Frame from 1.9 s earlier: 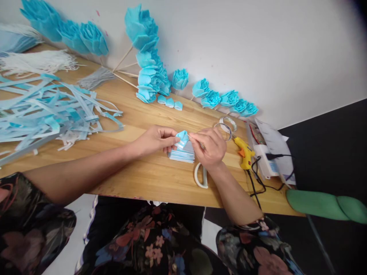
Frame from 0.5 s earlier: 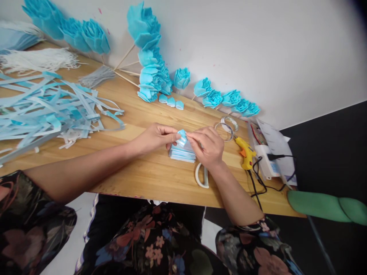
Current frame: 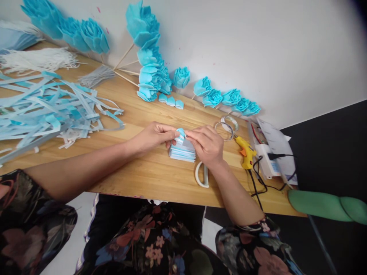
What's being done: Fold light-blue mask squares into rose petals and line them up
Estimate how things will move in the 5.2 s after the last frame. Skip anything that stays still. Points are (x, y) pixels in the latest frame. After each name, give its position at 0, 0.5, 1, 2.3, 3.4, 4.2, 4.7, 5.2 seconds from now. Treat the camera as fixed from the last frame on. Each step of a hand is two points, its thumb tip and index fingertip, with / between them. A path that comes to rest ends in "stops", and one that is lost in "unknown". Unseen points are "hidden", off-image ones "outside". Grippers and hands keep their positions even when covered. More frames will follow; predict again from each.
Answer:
left hand: (182, 135)/(178, 144) (183, 134)/(177, 142) (185, 134)/(176, 141) (181, 130)/(177, 138) (184, 136)/(176, 142) (182, 139)/(175, 142) (182, 142)/(174, 144) (181, 142)/(177, 146)
right hand: (187, 137)/(182, 134) (193, 133)/(188, 121) (186, 139)/(184, 137) (190, 138)/(184, 134) (185, 141)/(181, 125) (186, 137)/(184, 125) (183, 138)/(182, 127) (183, 138)/(180, 129)

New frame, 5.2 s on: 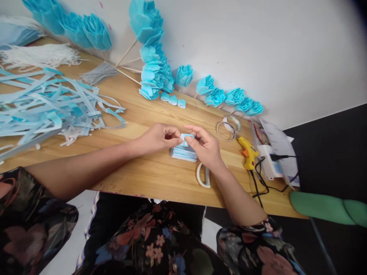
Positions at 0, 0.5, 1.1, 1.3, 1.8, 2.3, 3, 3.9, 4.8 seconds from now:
light-blue folded mask petal: (186, 139) (186, 142) (186, 137) (185, 137) (184, 139) (187, 134) (187, 130) (200, 115) (192, 109)
left hand: (183, 142)/(179, 145) (183, 144)/(179, 146) (183, 139)/(179, 144) (183, 139)/(180, 143) (183, 140)/(179, 144) (184, 140)/(179, 142) (183, 133)/(178, 133) (180, 134)/(177, 137) (181, 138)/(177, 141)
right hand: (185, 138)/(182, 128) (188, 136)/(183, 128) (186, 137)/(184, 125) (187, 136)/(183, 126) (187, 136)/(182, 127) (186, 137)/(184, 126) (188, 134)/(186, 123) (202, 117)/(201, 117) (192, 112)/(190, 106)

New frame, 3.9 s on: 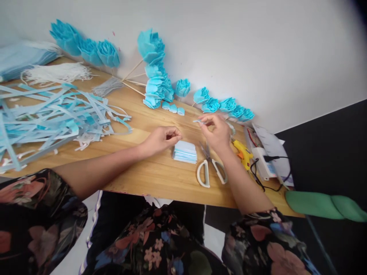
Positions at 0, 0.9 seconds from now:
light-blue folded mask petal: (198, 121) (191, 117)
right hand: (200, 124)/(199, 123) (190, 119)/(189, 113)

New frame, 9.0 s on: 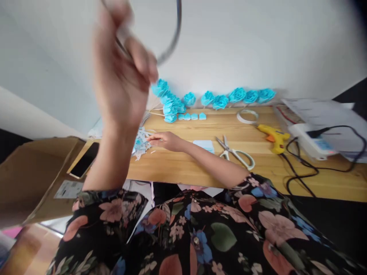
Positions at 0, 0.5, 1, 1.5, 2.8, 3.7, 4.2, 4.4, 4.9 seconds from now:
thin white tape roll: (150, 23) (217, 122) (218, 129) (206, 124) (196, 121) (198, 123) (208, 130) (208, 130) (206, 127)
white-handled scissors: (231, 153) (231, 153) (231, 153) (231, 153) (245, 142) (219, 140) stops
left hand: (118, 39)/(141, 33) (209, 123)/(217, 124) (212, 127)/(218, 131) (200, 124)/(202, 131) (193, 121)/(199, 124) (194, 122)/(203, 127) (207, 135)/(207, 142) (208, 137)/(208, 143) (204, 132)/(206, 136)
right hand: (149, 141)/(147, 141) (231, 113)/(220, 115) (223, 120)/(215, 122) (230, 136)/(224, 135) (246, 137)/(232, 136) (224, 139)/(210, 147) (223, 142)/(207, 147) (224, 142)/(207, 147) (226, 143)/(210, 146)

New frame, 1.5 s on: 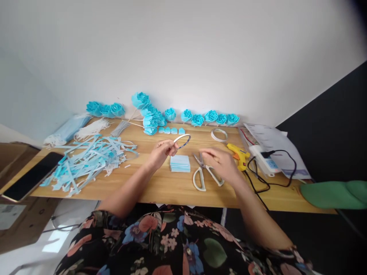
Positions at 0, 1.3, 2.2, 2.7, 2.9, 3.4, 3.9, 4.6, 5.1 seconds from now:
thin white tape roll: (182, 141) (174, 137) (175, 139) (184, 147) (184, 147) (183, 143) (177, 140) (183, 145) (181, 145)
white-handled scissors: (204, 170) (215, 161) (193, 158) stops
left hand: (176, 141)/(178, 148) (170, 137)/(176, 140) (171, 138)/(180, 143) (182, 152)/(183, 158) (183, 154)/(184, 158) (181, 148)/(182, 152) (170, 138)/(173, 147) (178, 149)/(177, 158) (181, 153)/(179, 158)
right hand: (203, 154)/(198, 152) (215, 156)/(205, 154) (197, 158)/(185, 163) (196, 160)/(182, 163) (197, 159)/(182, 163) (199, 161)/(185, 163) (202, 159)/(185, 160) (199, 160)/(184, 163) (198, 158)/(184, 163)

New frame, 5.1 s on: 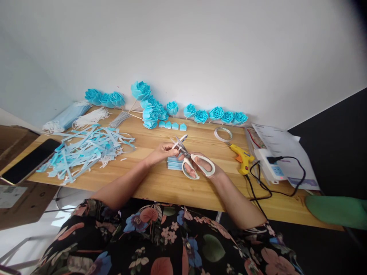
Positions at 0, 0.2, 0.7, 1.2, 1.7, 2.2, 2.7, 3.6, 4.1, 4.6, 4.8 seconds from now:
thin white tape roll: (179, 142) (180, 138) (181, 139) (176, 135) (176, 139) (182, 143) (183, 143) (183, 142) (177, 136) (177, 138) (177, 140)
left hand: (179, 151)/(176, 156) (175, 144)/(177, 153) (177, 143)/(174, 153) (171, 137)/(173, 144) (168, 135)/(178, 145) (175, 146)/(172, 156) (179, 150)/(173, 157) (180, 146)/(176, 157) (173, 138)/(174, 145) (171, 135)/(175, 144) (173, 138)/(177, 148)
right hand: (196, 158)/(181, 161) (196, 156)/(183, 160) (195, 158)/(181, 159) (197, 163)/(180, 157) (195, 160)/(179, 162) (195, 160)/(179, 164) (196, 160)/(178, 162) (194, 157)/(182, 160) (194, 167)/(177, 167) (196, 159)/(179, 163) (196, 159)/(179, 163)

